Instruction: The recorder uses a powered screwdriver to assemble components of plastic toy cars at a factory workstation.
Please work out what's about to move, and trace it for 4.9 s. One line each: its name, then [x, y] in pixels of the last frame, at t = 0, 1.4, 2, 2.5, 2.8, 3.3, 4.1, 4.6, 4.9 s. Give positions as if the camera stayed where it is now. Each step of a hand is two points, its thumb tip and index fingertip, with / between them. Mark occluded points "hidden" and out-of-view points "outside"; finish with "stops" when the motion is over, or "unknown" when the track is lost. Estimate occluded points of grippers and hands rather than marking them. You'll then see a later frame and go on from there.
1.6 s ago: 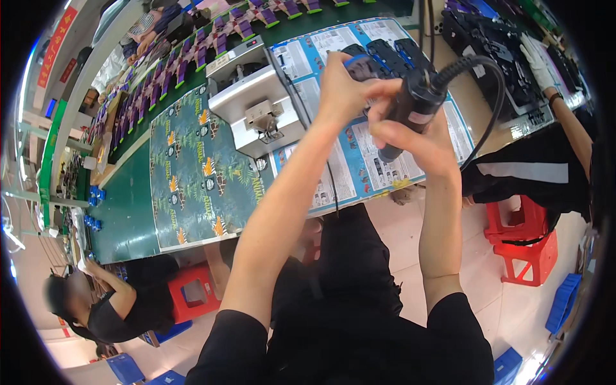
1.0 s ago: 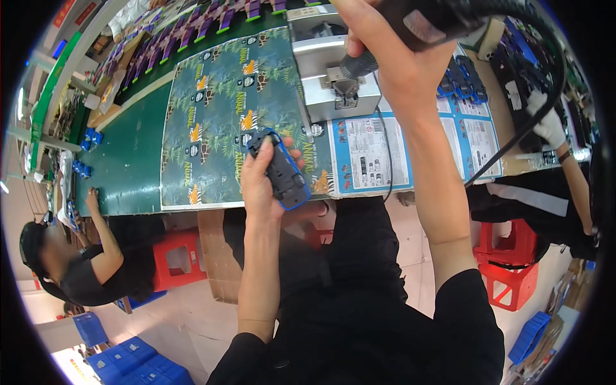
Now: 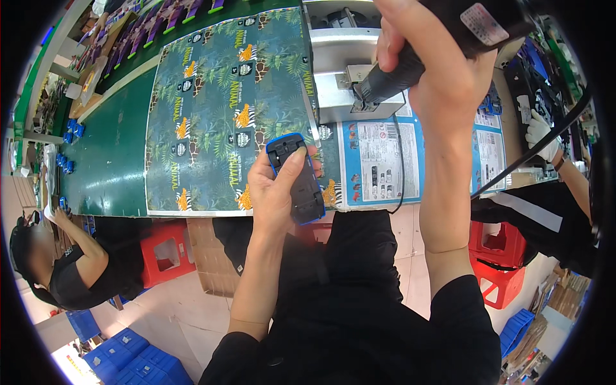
black electric screwdriver: [438, 43] [360, 172] [468, 162] [448, 60] [420, 55] [396, 187] [364, 199] [486, 149] [475, 136]
blue toy car: [296, 179] [304, 189] [292, 166] [281, 157] [282, 156] [287, 154] [286, 154] [250, 144] [232, 138]
left hand: [300, 154]/[300, 145] [319, 162]/[317, 150] [278, 141]/[284, 131] [287, 156]/[263, 121] [290, 152]/[274, 128] [297, 150]/[281, 126] [296, 149]/[283, 125] [227, 121]/[254, 105] [255, 164]/[247, 114]
right hand: [416, 6]/[419, 12] [313, 197]/[338, 164] [478, 164]/[466, 131] [390, 30]/[407, 40] [384, 32]/[397, 47] [382, 180]/[366, 159] [338, 230]/[338, 188] [479, 140]/[482, 132] [473, 116]/[476, 117]

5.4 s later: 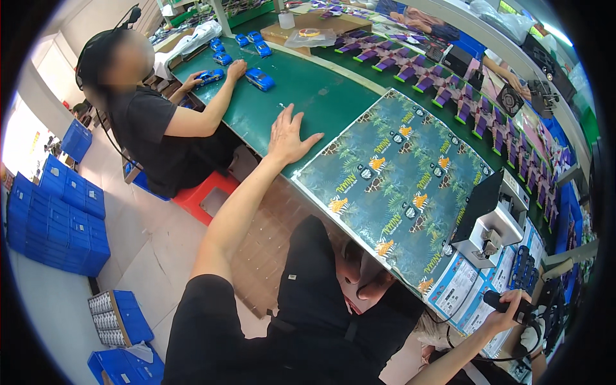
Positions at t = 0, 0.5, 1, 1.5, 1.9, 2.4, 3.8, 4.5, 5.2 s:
black electric screwdriver: [510, 307] [508, 313] [504, 313] [507, 309] [512, 306] [519, 278] [502, 267] [499, 265] [485, 262]
blue toy car: [520, 267] hidden hidden hidden [493, 162] [415, 230] [416, 249] stops
left hand: [320, 138]/[301, 113] [320, 134]/[315, 123] [526, 265]/[524, 249] [527, 279]/[534, 258] [510, 155]/[504, 143] [428, 213]/[428, 208] [434, 236]/[433, 232] [437, 237]/[436, 231] [434, 246]/[433, 231]
right hand: [517, 293]/[518, 294] [509, 298]/[515, 299] [496, 294]/[506, 299] [514, 299]/[514, 300] [531, 294]/[525, 300] [537, 263]/[535, 268] [509, 264]/[510, 256] [502, 261]/[503, 253] [483, 266]/[490, 258]

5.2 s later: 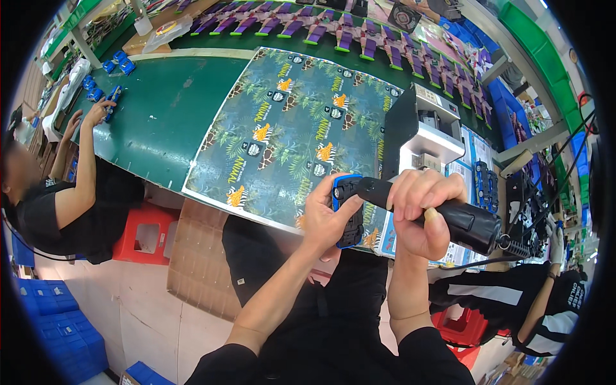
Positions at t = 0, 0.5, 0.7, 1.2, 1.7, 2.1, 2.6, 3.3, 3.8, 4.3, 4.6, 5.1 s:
black electric screwdriver: [428, 209] [466, 251] [494, 244] [497, 192] [487, 175] [460, 233] [442, 240] [419, 247] [442, 255] [459, 232] [460, 227] [477, 257]
blue toy car: [348, 211] [349, 208] [352, 210] [340, 196] [345, 203] [331, 183] [329, 190] [333, 192] [333, 189] [309, 150] [179, 104] hidden
left hand: [362, 197]/[355, 180] [363, 203]/[356, 183] [366, 213]/[359, 189] [340, 175]/[341, 172] [362, 202]/[349, 167] [349, 184]/[332, 148] [343, 186]/[326, 152] [347, 183]/[339, 167] [341, 175]/[340, 161] [325, 183]/[328, 141] [207, 124]/[171, 103] [258, 136]/[244, 114]
right hand: [427, 217]/[433, 201] [491, 278]/[489, 244] [522, 267]/[514, 241] [493, 174]/[496, 173] [482, 154]/[483, 162] [478, 233]/[472, 218] [455, 244]/[444, 228] [389, 270]/[406, 249] [441, 270]/[437, 246] [453, 221]/[457, 220] [458, 219]/[460, 218] [478, 253]/[479, 244]

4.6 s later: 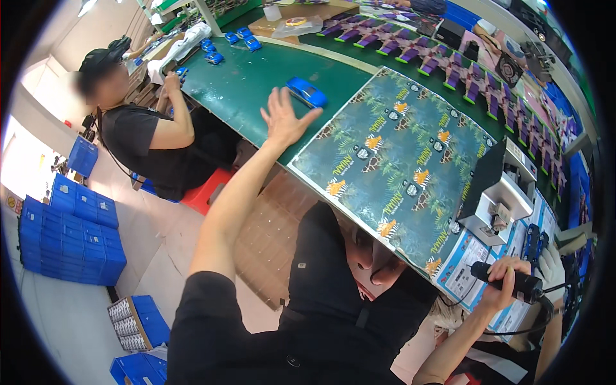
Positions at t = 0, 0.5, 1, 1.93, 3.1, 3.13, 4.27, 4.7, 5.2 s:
black electric screwdriver: [507, 280] [510, 313] [517, 350] [552, 269] [520, 273] [520, 274] [515, 271] [518, 275] [543, 239]
blue toy car: hidden hidden [541, 263] [455, 254] [463, 259] [464, 258] [467, 256] [467, 260] [453, 229]
left hand: [327, 118]/[300, 89] [374, 143]/[369, 121] [535, 250]/[535, 229] [438, 217]/[445, 224] [461, 245]/[460, 236] [460, 245]/[460, 237] [459, 246]/[459, 234] [460, 246]/[459, 234] [444, 225]/[442, 204]
right hand: [509, 272]/[510, 273] [513, 308]/[516, 302] [516, 335]/[518, 335] [547, 235]/[550, 242] [527, 262]/[523, 258] [524, 264]/[521, 260] [510, 259]/[511, 255] [516, 267]/[517, 259] [544, 212]/[544, 215]

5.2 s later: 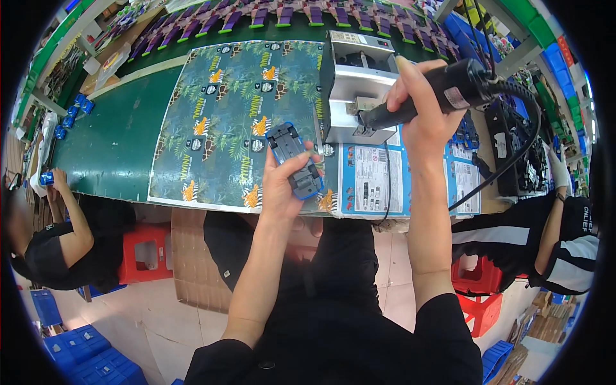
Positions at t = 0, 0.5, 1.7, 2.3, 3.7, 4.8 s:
black electric screwdriver: [425, 98] [418, 162] [378, 181] [420, 170] [483, 213] [453, 124]
blue toy car: [295, 161] [301, 159] [301, 161] [271, 132] hidden hidden
blue toy car: [448, 119] [448, 119] [448, 119] [448, 119] [448, 119] [302, 179]
left hand: [305, 156]/[294, 137] [314, 157]/[297, 134] [305, 144]/[306, 137] [282, 161]/[279, 118] [433, 149]/[440, 128] [300, 152]/[305, 150]
right hand: [403, 68]/[407, 73] [423, 143]/[406, 144] [336, 200]/[348, 183] [409, 154]/[413, 154] [466, 205]/[474, 200] [452, 101]/[450, 104]

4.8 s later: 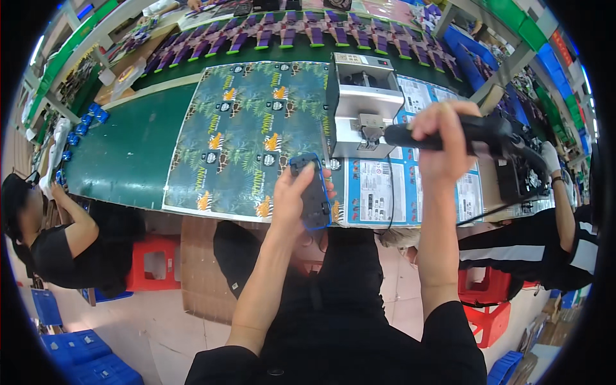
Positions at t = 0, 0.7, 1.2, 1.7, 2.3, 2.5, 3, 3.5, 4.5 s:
black electric screwdriver: [448, 135] [432, 159] [395, 163] [389, 170] [431, 116] [417, 98] [403, 166] [389, 174] [421, 179]
blue toy car: [312, 192] [324, 193] [322, 194] [325, 198] [307, 175] [304, 174] [308, 173] [313, 174] [316, 155]
left hand: [310, 167]/[314, 165] [333, 174]/[331, 167] [334, 179]/[330, 170] [337, 182]/[332, 171] [314, 168]/[299, 148] [314, 169]/[292, 142] [321, 169]/[299, 142] [325, 169]/[309, 147] [327, 168]/[317, 140]
right hand: [445, 113]/[444, 116] [459, 135]/[440, 131] [385, 147]/[384, 147] [364, 163]/[371, 156] [412, 90]/[416, 95] [384, 77]/[389, 92] [390, 154]/[387, 155] [378, 185]/[374, 170] [404, 170]/[408, 166]

